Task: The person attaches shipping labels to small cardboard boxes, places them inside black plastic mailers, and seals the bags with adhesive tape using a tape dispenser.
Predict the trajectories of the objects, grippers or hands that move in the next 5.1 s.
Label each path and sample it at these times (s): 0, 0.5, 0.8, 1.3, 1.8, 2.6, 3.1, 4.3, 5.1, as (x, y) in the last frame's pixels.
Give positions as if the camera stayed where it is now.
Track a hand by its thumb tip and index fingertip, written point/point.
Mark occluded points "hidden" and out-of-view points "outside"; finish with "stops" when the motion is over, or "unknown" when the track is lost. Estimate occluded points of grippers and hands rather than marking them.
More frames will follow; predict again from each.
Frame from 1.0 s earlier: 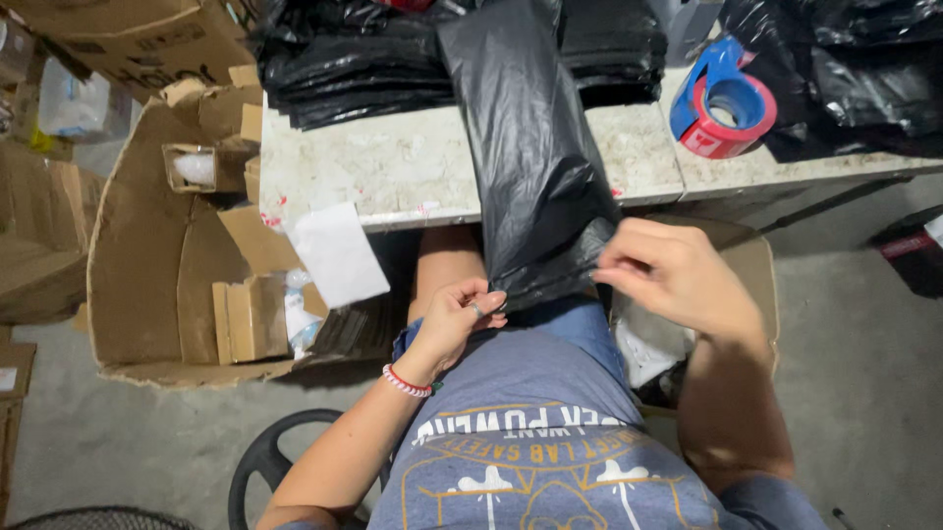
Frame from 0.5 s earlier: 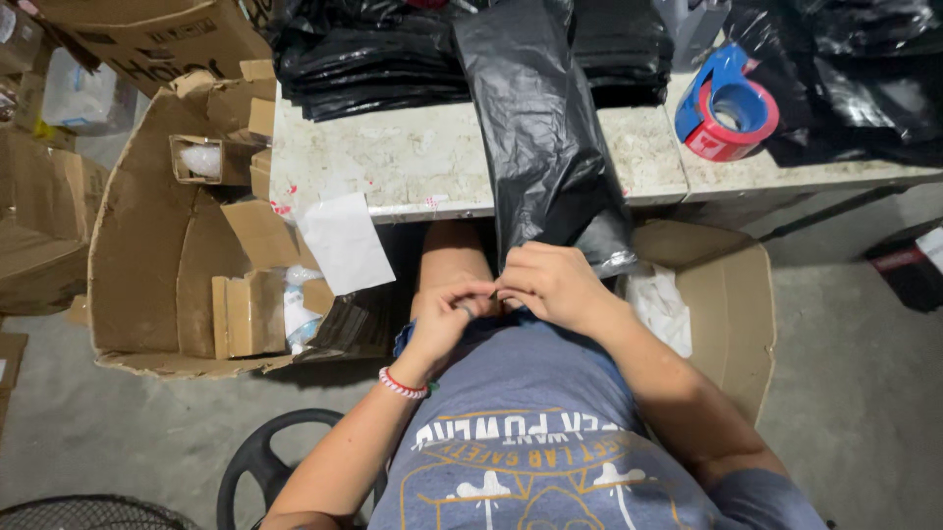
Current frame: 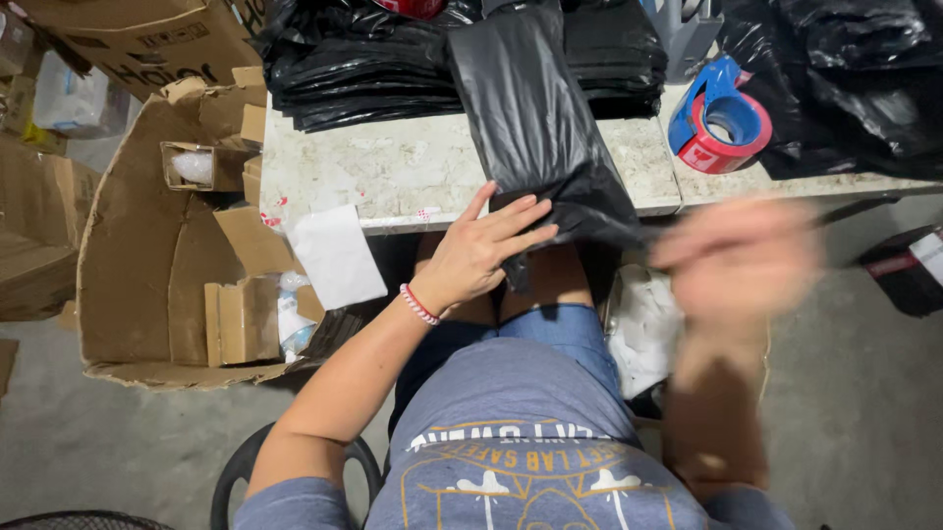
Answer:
black plastic mailer package: (533, 132) (522, 167) (504, 156) (492, 138) (477, 115) (500, 125) (479, 124) (479, 124) (455, 116)
blue tape dispenser with red tape: (718, 121) (718, 121) (718, 121) (718, 121) (718, 121) (705, 144) (692, 163) (505, 152) (552, 218)
left hand: (495, 259)/(552, 228) (504, 258)/(516, 227) (488, 265)/(484, 228) (449, 158)/(462, 169) (464, 134)/(445, 137) (520, 75)/(502, 38) (567, 122)/(588, 124) (360, 171)/(303, 135) (407, 149)/(362, 132)
right hand: (729, 233)/(722, 241) (635, 277)/(672, 230) (570, 233)/(564, 217) (549, 123)/(536, 146) (523, 207)/(522, 180) (804, 95)/(759, 86) (816, 122)/(748, 108) (519, 158)/(522, 113) (551, 236)/(555, 191)

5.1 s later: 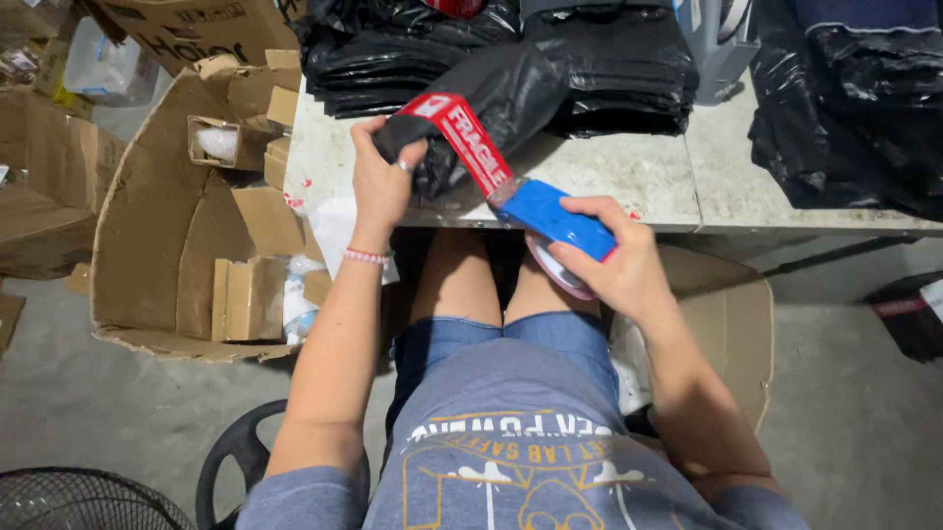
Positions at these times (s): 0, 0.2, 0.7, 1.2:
black plastic mailer package: (474, 118) (481, 108) (443, 99) (494, 145)
blue tape dispenser with red tape: (560, 233) (524, 202) (688, 153) (744, 161)
left hand: (423, 145)/(379, 123) (419, 135)/(380, 128) (447, 117)/(391, 67) (479, 231)/(490, 179)
right hand: (557, 249)/(566, 206) (517, 223)/(527, 181) (632, 187)/(659, 142) (622, 192)/(643, 170)

